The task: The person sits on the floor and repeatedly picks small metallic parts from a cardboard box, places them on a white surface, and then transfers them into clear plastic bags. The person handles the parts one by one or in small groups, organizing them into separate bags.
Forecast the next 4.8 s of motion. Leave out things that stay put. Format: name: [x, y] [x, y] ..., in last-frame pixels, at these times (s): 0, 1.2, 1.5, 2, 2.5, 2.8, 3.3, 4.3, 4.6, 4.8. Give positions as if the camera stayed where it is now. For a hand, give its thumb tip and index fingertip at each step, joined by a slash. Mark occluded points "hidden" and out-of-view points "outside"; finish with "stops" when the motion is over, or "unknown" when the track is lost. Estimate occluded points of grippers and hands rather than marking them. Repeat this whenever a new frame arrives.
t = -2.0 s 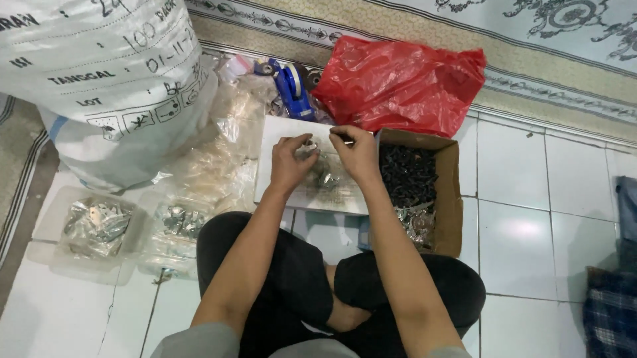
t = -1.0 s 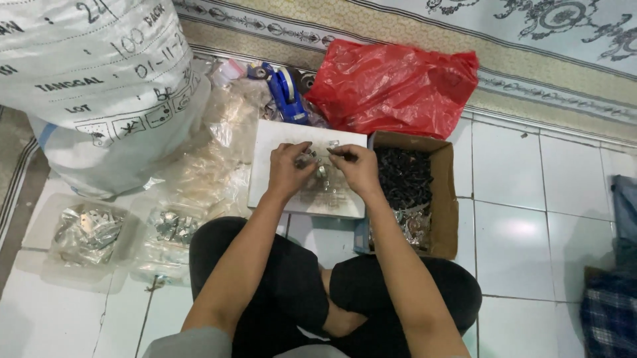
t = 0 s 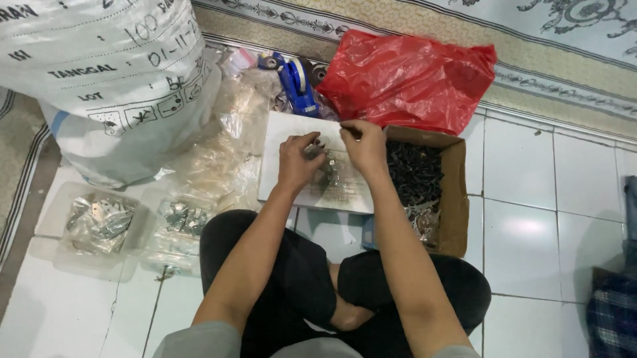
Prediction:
right hand: [342, 131]/[340, 121] [327, 138]/[332, 127] [333, 147]/[334, 136] [338, 184]/[325, 176] [341, 161]/[341, 153] [325, 144]/[329, 134] [336, 179]/[321, 155] [341, 179]/[340, 167] [343, 179]/[342, 172] [341, 155]/[340, 148]

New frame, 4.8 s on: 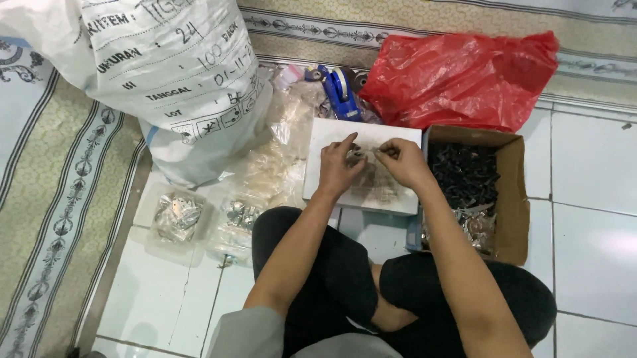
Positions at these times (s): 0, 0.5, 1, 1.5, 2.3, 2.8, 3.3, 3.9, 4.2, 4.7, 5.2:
stack of small metal plates: [354, 157] [356, 156] [363, 164] [381, 182] [377, 211] [383, 253] [386, 235] [382, 164] [378, 162] [364, 168] [359, 169]
left hand: [363, 161]/[356, 135] [364, 162]/[356, 134] [368, 173]/[371, 150] [380, 181]/[382, 175] [362, 198]/[369, 196] [379, 236]/[380, 234] [383, 228]/[385, 226] [376, 163]/[375, 167] [375, 166]/[373, 167] [350, 210]/[358, 189] [351, 181]/[342, 174]
right hand: [379, 155]/[379, 149] [372, 139]/[369, 132] [376, 161]/[371, 150] [392, 177]/[388, 169] [397, 209]/[394, 200] [396, 246]/[392, 240] [393, 229]/[394, 228] [384, 163]/[383, 164] [383, 169]/[380, 167] [374, 197]/[368, 173] [367, 170]/[373, 149]

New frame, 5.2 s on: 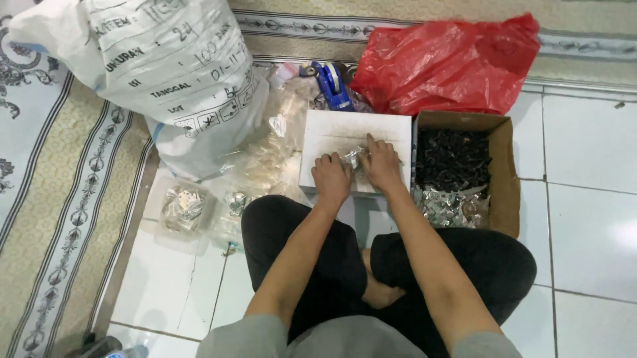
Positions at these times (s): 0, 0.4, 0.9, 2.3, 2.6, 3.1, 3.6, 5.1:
stack of small metal plates: [354, 156] [337, 147] [230, 199] hidden hidden hidden hidden hidden
handful of shiny metal plates: hidden hidden hidden hidden [444, 197] [447, 199] [450, 199] [439, 182]
left hand: [347, 168]/[338, 161] [335, 153]/[327, 150] [228, 209]/[223, 209] [420, 201]/[419, 202] [428, 199]/[430, 199] [441, 199]/[442, 189] [446, 203]/[445, 194] [438, 183]/[435, 174]
right hand: [362, 157]/[368, 137] [341, 150]/[347, 145] [234, 197]/[236, 189] [439, 208]/[441, 208] [452, 204]/[453, 199] [453, 201]/[450, 193] [456, 206]/[450, 196] [438, 178]/[442, 172]

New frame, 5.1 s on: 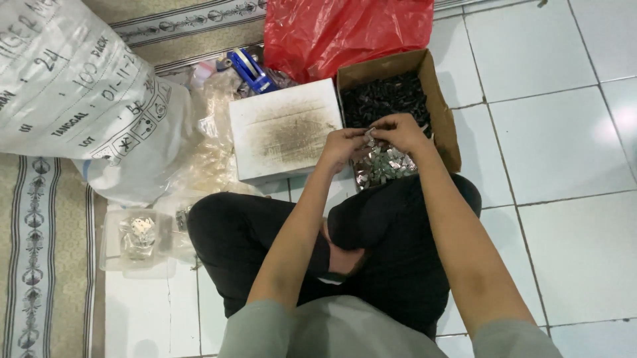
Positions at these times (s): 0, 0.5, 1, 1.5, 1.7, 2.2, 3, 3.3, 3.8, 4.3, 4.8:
handful of shiny metal plates: [370, 137] [312, 129] [296, 133] [296, 133] [296, 133] [296, 133] [296, 133] [296, 133] [296, 133] hidden hidden
handful of shiny metal plates: hidden hidden hidden hidden hidden [381, 145] [383, 145] [384, 141] [348, 133] [301, 132] [299, 131]
left hand: [370, 139]/[368, 130] [309, 134]/[310, 118] [283, 123]/[287, 112] [377, 132]/[385, 125] [371, 134]/[377, 128] [373, 134]/[376, 133] [370, 149]/[369, 137] [378, 142]/[375, 136] [346, 136]/[344, 131] [288, 138]/[289, 128] [266, 134]/[271, 119]
right hand: [369, 133]/[373, 127] [315, 125]/[315, 117] [337, 117]/[326, 111] [372, 161]/[382, 146] [372, 166]/[376, 152] [381, 143]/[382, 139] [391, 145]/[383, 135] [389, 145]/[381, 131] [351, 136]/[350, 127] [313, 134]/[310, 123] [344, 117]/[341, 108]

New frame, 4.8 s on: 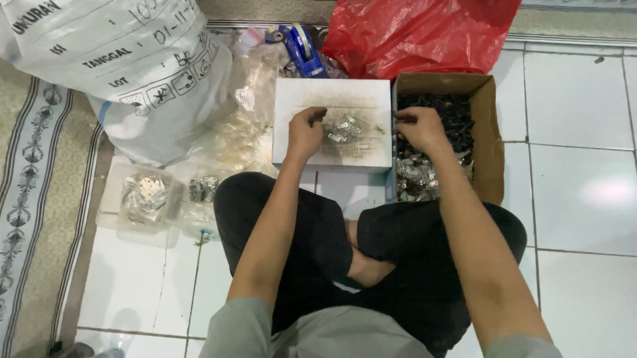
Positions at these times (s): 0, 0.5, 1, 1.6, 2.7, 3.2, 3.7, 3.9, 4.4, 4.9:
left hand: [317, 123]/[326, 110] [370, 157]/[381, 151] [357, 163]/[357, 138] [336, 145]/[340, 127] [359, 118]/[359, 109] [411, 161]/[414, 157] [409, 161]/[409, 166] [414, 162]/[416, 152] [421, 153]/[430, 147] [429, 146]/[432, 138]
right hand: [397, 126]/[395, 115] [402, 191]/[413, 158] [413, 178]/[411, 173] [427, 171]/[427, 167] [367, 116]/[365, 108] [453, 168]/[452, 160] [424, 163]/[421, 165] [427, 170]/[424, 171] [434, 160]/[436, 161] [420, 163]/[422, 151]

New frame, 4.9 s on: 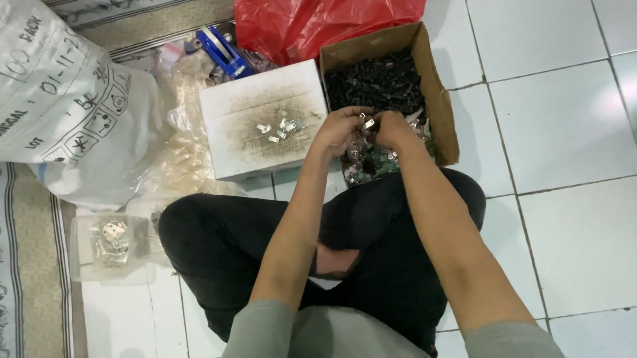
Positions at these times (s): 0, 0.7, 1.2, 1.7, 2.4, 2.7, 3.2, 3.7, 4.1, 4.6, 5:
handful of shiny metal plates: [366, 122] [367, 124] [365, 127] [363, 132] [366, 135] [368, 127] [351, 117] [278, 122] [270, 125] stops
left hand: [367, 121]/[371, 111] [364, 123]/[367, 117] [363, 112]/[366, 119] [361, 111]/[360, 118] [373, 120]/[367, 125] [368, 108]/[365, 116] [350, 111]/[349, 111] [265, 118]/[274, 107] [251, 120]/[256, 104] [264, 158]/[251, 137] [306, 169]/[299, 156]
right hand: [372, 138]/[373, 124] [377, 127]/[374, 121] [379, 160]/[385, 140] [387, 145]/[384, 138] [375, 128]/[372, 126] [384, 115]/[377, 105] [348, 123]/[350, 104] [285, 114]/[279, 106] [287, 121]/[285, 106] [304, 176]/[298, 155] [316, 177]/[317, 165]

